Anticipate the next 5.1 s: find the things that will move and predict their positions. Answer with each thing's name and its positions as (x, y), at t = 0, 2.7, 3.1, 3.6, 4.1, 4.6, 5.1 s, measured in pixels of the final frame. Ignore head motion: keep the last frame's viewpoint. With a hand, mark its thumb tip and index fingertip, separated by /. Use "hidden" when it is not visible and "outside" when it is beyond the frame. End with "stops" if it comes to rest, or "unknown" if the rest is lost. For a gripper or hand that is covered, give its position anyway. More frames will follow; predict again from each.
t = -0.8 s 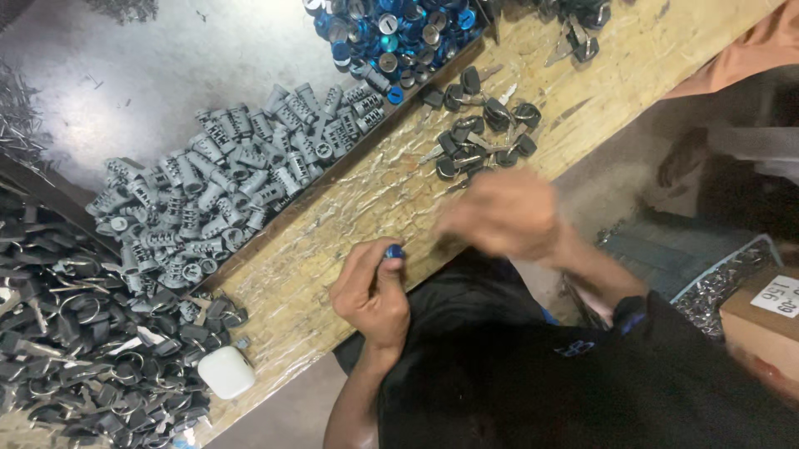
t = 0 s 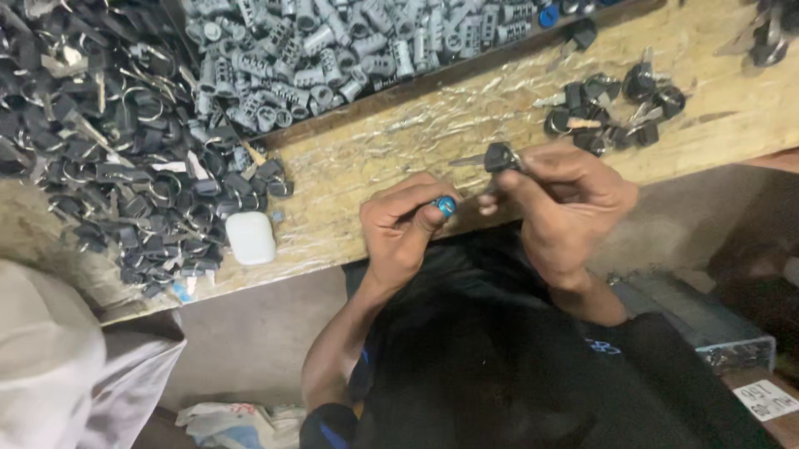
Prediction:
grey lock cylinder with blue cap: (443, 207) (432, 140) (424, 148) stops
pair of black-headed keys on a ring: (498, 158) (464, 130) (455, 135) stops
left hand: (445, 206)/(451, 198) (410, 130)/(413, 122) (414, 182)/(423, 174) (414, 159)/(412, 161) (405, 162)/(407, 164) (437, 188)/(440, 189) (437, 184)/(435, 185)

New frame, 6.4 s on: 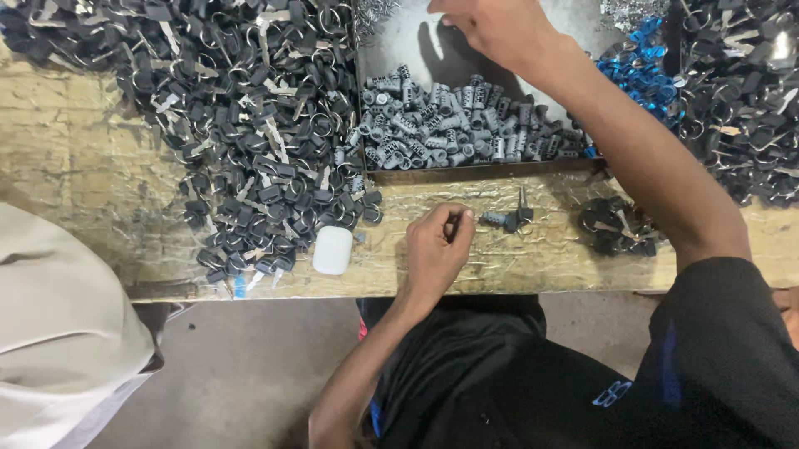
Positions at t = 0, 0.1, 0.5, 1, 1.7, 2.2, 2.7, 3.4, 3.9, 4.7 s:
grey lock cylinder: hidden hidden hidden hidden hidden hidden (592, 173) (555, 237) (525, 264) (514, 256)
left hand: (469, 213)/(466, 216) (466, 212)/(463, 215) (452, 216)/(454, 220) (462, 243)/(473, 240) (465, 262)/(472, 262) (477, 262)/(482, 265) (490, 263)/(489, 264) (489, 245)/(499, 253) (506, 257)/(508, 267) (508, 253)/(501, 252)

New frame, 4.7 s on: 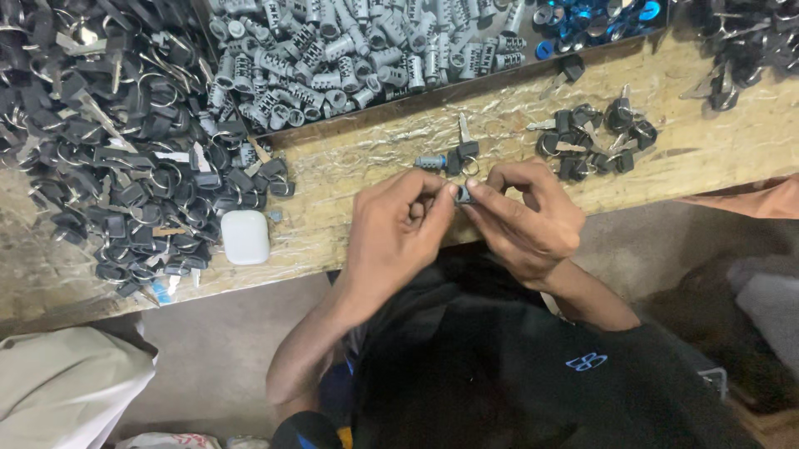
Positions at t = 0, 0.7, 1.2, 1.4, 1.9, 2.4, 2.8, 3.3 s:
grey lock cylinder with blue cap: (431, 162) (431, 162) (431, 162) (431, 162) (431, 162) (431, 162) (445, 196) hidden
pair of black-headed keys on a ring: (462, 155) (462, 155) (462, 155) (462, 155) (462, 155) (462, 155) (453, 185) (438, 233)
grey lock cylinder: (463, 193) (423, 187) (425, 178) (408, 177) (443, 263) (445, 225) (394, 213) (397, 228)
round blue lock cap: hidden hidden outside (472, 54) (450, 251) (446, 220) (398, 208) (404, 225)
left hand: (455, 192)/(448, 191) (418, 186)/(419, 179) (420, 180)/(419, 172) (407, 175)/(405, 168) (454, 245)/(443, 237) (451, 208)/(454, 200) (390, 210)/(414, 206) (403, 230)/(412, 221)
right hand: (466, 197)/(475, 179) outside outside outside (458, 258)/(458, 235) (459, 229)/(461, 215) (467, 178)/(463, 174) (443, 229)/(448, 226)

